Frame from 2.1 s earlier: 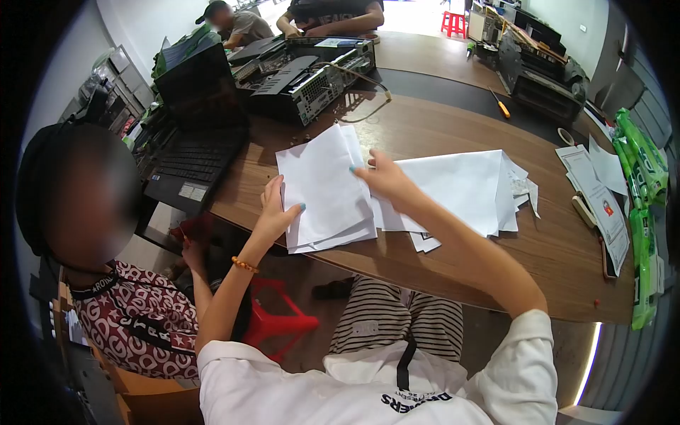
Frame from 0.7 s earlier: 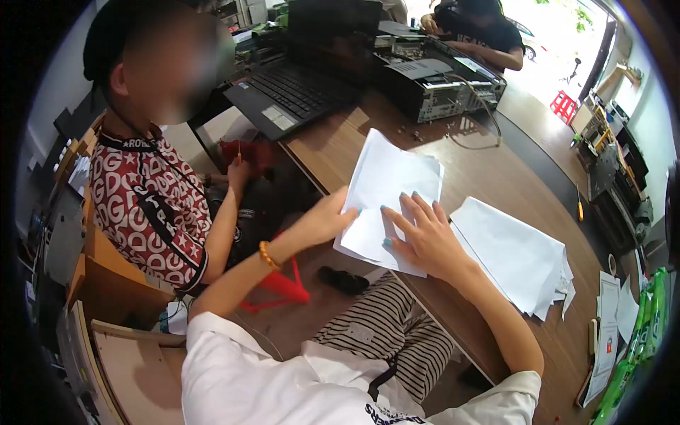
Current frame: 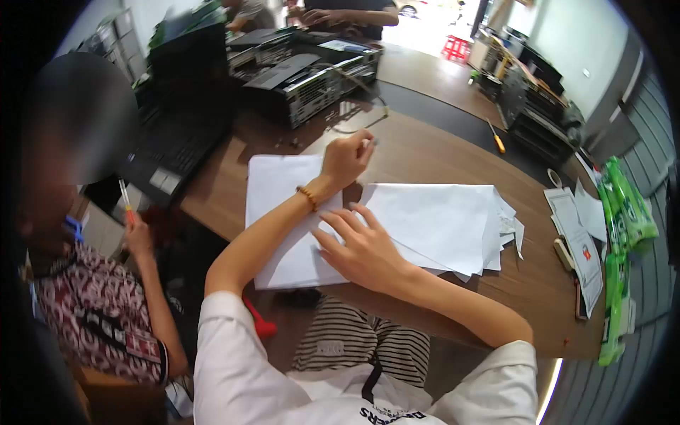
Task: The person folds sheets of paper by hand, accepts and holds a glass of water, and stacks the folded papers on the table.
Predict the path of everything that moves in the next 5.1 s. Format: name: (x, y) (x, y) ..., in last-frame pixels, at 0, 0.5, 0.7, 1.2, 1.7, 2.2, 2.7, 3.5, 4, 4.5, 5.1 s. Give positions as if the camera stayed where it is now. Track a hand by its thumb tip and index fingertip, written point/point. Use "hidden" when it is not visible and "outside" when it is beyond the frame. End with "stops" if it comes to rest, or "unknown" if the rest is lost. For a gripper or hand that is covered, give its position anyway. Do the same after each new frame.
white printed certificate sheet: (430, 223) (435, 195) (447, 163) (418, 104) (403, 91) (458, 114) (435, 152) (401, 155) (407, 158) (409, 159) (416, 170)
left hand: (374, 144)/(371, 141) (383, 157)/(385, 156) (391, 165)/(400, 148) (362, 137)/(403, 145) (363, 126)/(376, 128) (383, 147)/(394, 153) (356, 122)/(397, 138) (383, 145)/(386, 144) (373, 132)/(381, 139) (375, 135)/(385, 140) (379, 145)/(391, 149)
right hand: (330, 252)/(326, 232) (476, 216)/(475, 211) (501, 154)/(503, 152) (465, 45)/(466, 45) (479, 42)/(501, 14) (500, 131)/(492, 129) (487, 190)/(480, 164) (429, 131)/(439, 120) (445, 128)/(436, 131) stops

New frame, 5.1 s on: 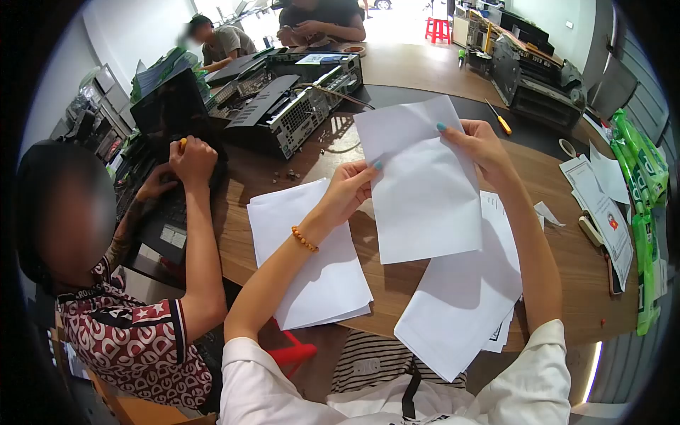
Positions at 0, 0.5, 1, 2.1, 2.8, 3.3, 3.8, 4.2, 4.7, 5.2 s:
white printed certificate sheet: (421, 181) (427, 198) (421, 188) (393, 155) (368, 145) (368, 133) (337, 95) (298, 251) stops
white printed certificate sheet: (457, 300) (457, 300) (457, 300) (457, 300) (457, 300) (457, 300) (457, 300) (457, 300) (457, 300) (473, 229)
left hand: (375, 166)/(389, 166) (391, 177)/(399, 180) (382, 173)/(391, 168) (358, 153)/(364, 145) (338, 144)/(340, 137) (334, 144)/(334, 134) (277, 128)/(310, 121) (132, 159)/(151, 135) (392, 164)/(395, 171) (407, 192)/(410, 189)
right hand: (440, 134)/(439, 134) (458, 118)/(453, 132) (448, 136)/(443, 139) (451, 168)/(446, 167) (433, 177)/(429, 176) (447, 154)/(445, 156) (383, 164)/(349, 125) (305, 321)/(283, 295) (338, 389)/(322, 358) (475, 262)/(491, 264)

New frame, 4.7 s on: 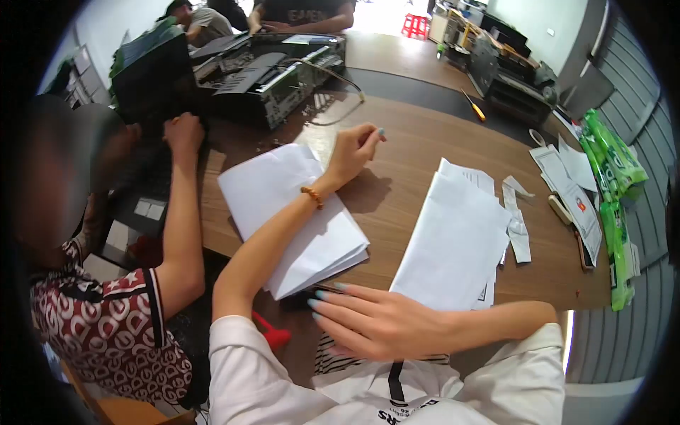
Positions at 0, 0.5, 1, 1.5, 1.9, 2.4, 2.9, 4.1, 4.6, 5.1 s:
white printed certificate sheet: (448, 242) (457, 192) (427, 162) (401, 127) (391, 125) (423, 73) (391, 148) (396, 132) (395, 158) (394, 157)
left hand: (379, 133)/(381, 140) (395, 156)/(397, 155) (397, 167)/(401, 160) (361, 121)/(370, 120) (372, 124)/(377, 126) (331, 103)/(375, 107) (341, 117)/(351, 116) (371, 131)/(374, 130) (369, 123)/(374, 123) (359, 117)/(368, 123)
right hand: (340, 352)/(322, 316) (463, 216)/(478, 217) (394, 159)/(404, 154) (446, 71)/(477, 25) (449, 114)/(444, 102) (473, 84)/(470, 83) (455, 123)/(444, 111) (441, 91)/(428, 95) (424, 118)/(416, 112) (424, 111)/(417, 114)

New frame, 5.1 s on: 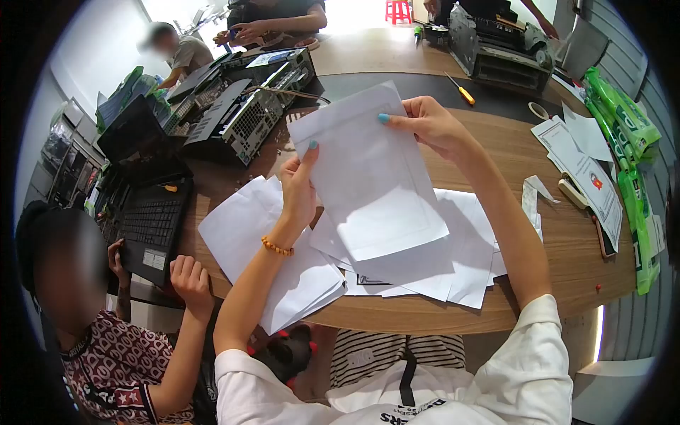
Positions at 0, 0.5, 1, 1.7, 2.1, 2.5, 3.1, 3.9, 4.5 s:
white printed certificate sheet: (369, 173) (377, 177) (394, 175) (385, 154) (400, 146) (431, 57) (259, 226) (288, 244) (288, 244)
white printed certificate sheet: (404, 266) (404, 266) (404, 266) (404, 266) (404, 266) (404, 266) (404, 266) (443, 206) (402, 171)
left hand: (313, 145)/(327, 148) (301, 144)/(319, 144) (324, 150)/(337, 151) (341, 158)/(350, 164) (350, 163)/(361, 167) (369, 179)/(379, 186) (59, 223)/(58, 212) (324, 174)/(325, 182) (361, 172)/(368, 159)
right hand: (383, 122)/(379, 124) (388, 123)/(382, 124) (396, 121)/(391, 121) (404, 97)/(412, 76) (343, 104)/(329, 80) outside (277, 290)/(259, 277) (448, 256)/(447, 248) (437, 183)/(442, 179)

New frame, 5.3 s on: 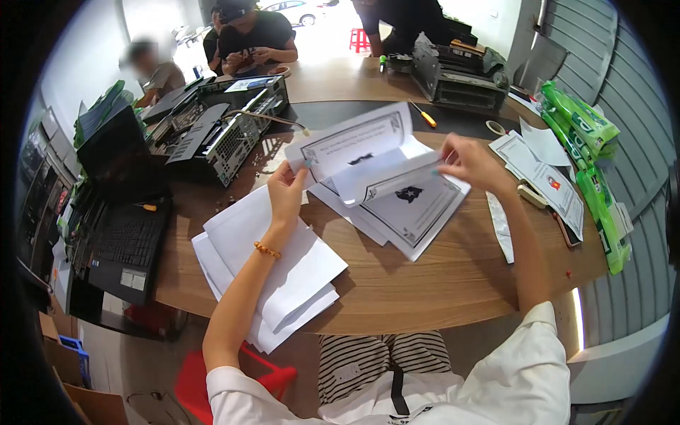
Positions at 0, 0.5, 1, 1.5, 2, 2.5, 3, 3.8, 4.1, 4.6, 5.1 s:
white printed certificate sheet: (351, 151) (344, 144) (308, 143) (358, 170) (384, 159) (411, 220) (383, 187) (374, 202) (378, 203) (377, 204) (389, 202)
white printed certificate sheet: (409, 191) (389, 192) (418, 197) (469, 187) stops
left hand: (305, 168)/(306, 159) (296, 161)/(294, 150) (245, 152)/(247, 142) (272, 163)/(288, 154) (323, 174)/(325, 165) (296, 155)/(336, 147) (343, 183)/(346, 184) (325, 166)/(331, 165) (323, 167)/(325, 168) (307, 163)/(314, 193) (337, 176)/(336, 170)
right hand: (441, 171)/(447, 157) (454, 142)/(450, 125) (399, 164)/(397, 158) (393, 144)/(414, 85) (415, 140)/(409, 136) (441, 177)/(438, 179) (429, 105)/(415, 111) (383, 148)/(379, 148) (382, 140)/(380, 145) (383, 136)/(384, 145) (387, 135)/(392, 148)

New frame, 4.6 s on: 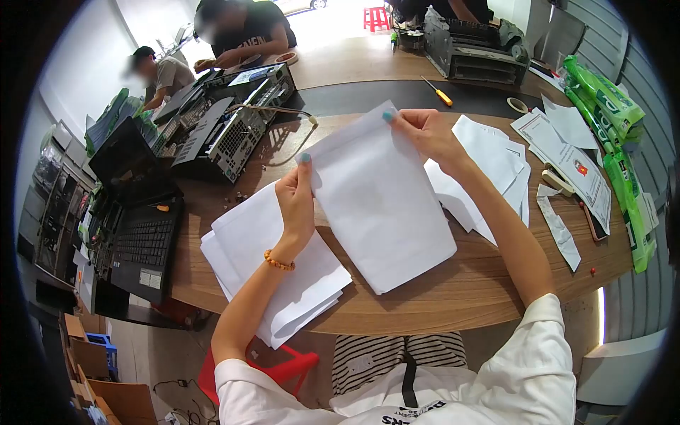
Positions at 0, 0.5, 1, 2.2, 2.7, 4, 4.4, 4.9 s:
white printed certificate sheet: (378, 199) (392, 197) (383, 189) (380, 152) (382, 135) (420, 91) (394, 93) (278, 255)
left hand: (303, 157)/(314, 188) (336, 169)/(336, 162) (317, 159)/(329, 164) (335, 167)/(344, 164) (348, 178)/(356, 174) (331, 166)/(331, 144) (256, 141)/(279, 159) (138, 197)/(146, 191)
right hand: (385, 122)/(388, 131) (389, 120)/(398, 134) (388, 132)/(384, 131) (411, 99)/(405, 95) (425, 87)/(422, 82) (477, 69)/(473, 63) (421, 62)/(414, 57) (286, 210)/(291, 203)

